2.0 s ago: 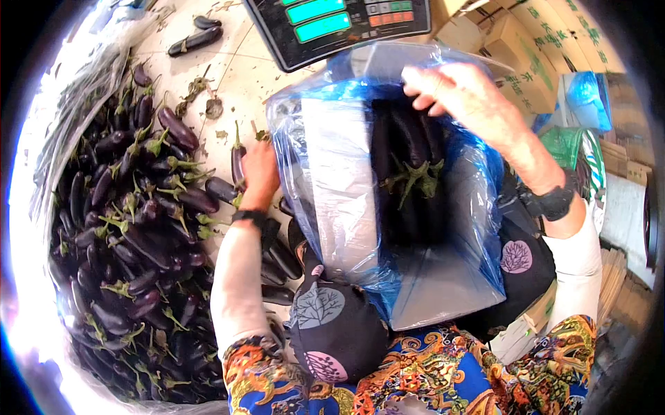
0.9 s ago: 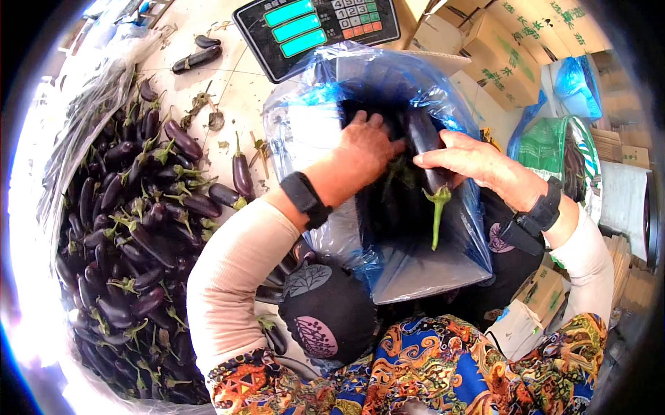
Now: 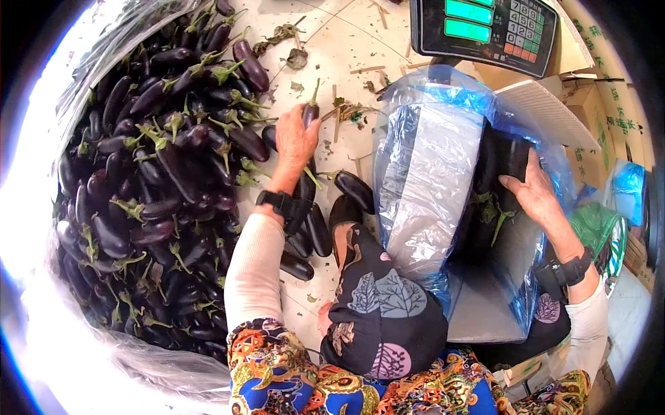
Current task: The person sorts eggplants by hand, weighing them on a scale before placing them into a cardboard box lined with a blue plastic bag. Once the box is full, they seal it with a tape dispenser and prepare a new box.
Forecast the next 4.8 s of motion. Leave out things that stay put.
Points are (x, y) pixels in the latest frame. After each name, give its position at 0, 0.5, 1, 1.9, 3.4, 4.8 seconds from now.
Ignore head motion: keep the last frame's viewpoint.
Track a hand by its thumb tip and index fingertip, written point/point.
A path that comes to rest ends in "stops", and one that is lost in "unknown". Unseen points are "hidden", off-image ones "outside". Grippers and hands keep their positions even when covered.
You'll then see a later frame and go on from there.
reddish purple eggplant: (310, 117) (320, 122) (417, 174) hidden hidden hidden
dark glossy eggplant: (354, 191) (354, 191) hidden hidden (362, 191) (469, 227)
left hand: (319, 121)/(303, 108) (309, 129)/(328, 107) (392, 208)/(433, 121) (363, 139)/(365, 117) (339, 193)/(352, 174) (294, 148)/(288, 153)
right hand: (506, 175)/(528, 143) (503, 178)/(526, 144) (511, 190)/(521, 158) (614, 278)/(610, 260) (622, 146)/(619, 136) (455, 240)/(475, 215)

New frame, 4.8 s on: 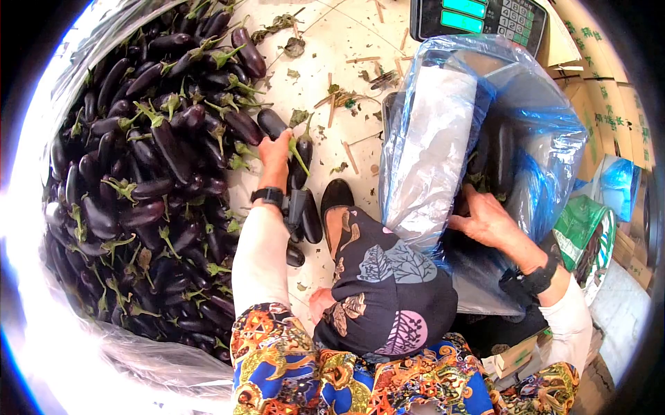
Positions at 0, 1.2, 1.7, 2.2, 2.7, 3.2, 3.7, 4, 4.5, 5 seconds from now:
dark glossy eggplant: (461, 207) hidden (458, 221) stops
short dark eggplant: (273, 126) (601, 275) hidden hidden hidden hidden hidden hidden hidden hidden
dark glossy eggplant: (301, 161) (301, 161) (301, 161) (308, 148) (532, 214) (475, 228) stops
plump purple eggplant: (282, 179) (282, 179) (282, 179) (282, 179) (282, 178) (281, 177) (437, 180) (510, 227) (498, 226) (498, 226)
left hand: (289, 131)/(282, 137) (322, 119)/(325, 105) (268, 161)/(268, 155) (313, 161)/(301, 156) (483, 207)/(495, 144) (287, 178)/(268, 173) (428, 179)/(406, 109) (523, 228)/(511, 174) (513, 214)/(508, 180) (308, 171)/(306, 164)
right hand: (449, 217)/(467, 195) (605, 280)/(591, 263) (595, 240)/(588, 225) (506, 220)/(498, 201) (536, 213)/(527, 183) (475, 216)/(491, 207) (541, 194)/(559, 172) (533, 198)/(547, 179) (561, 201)/(569, 189) (568, 195)/(570, 187)

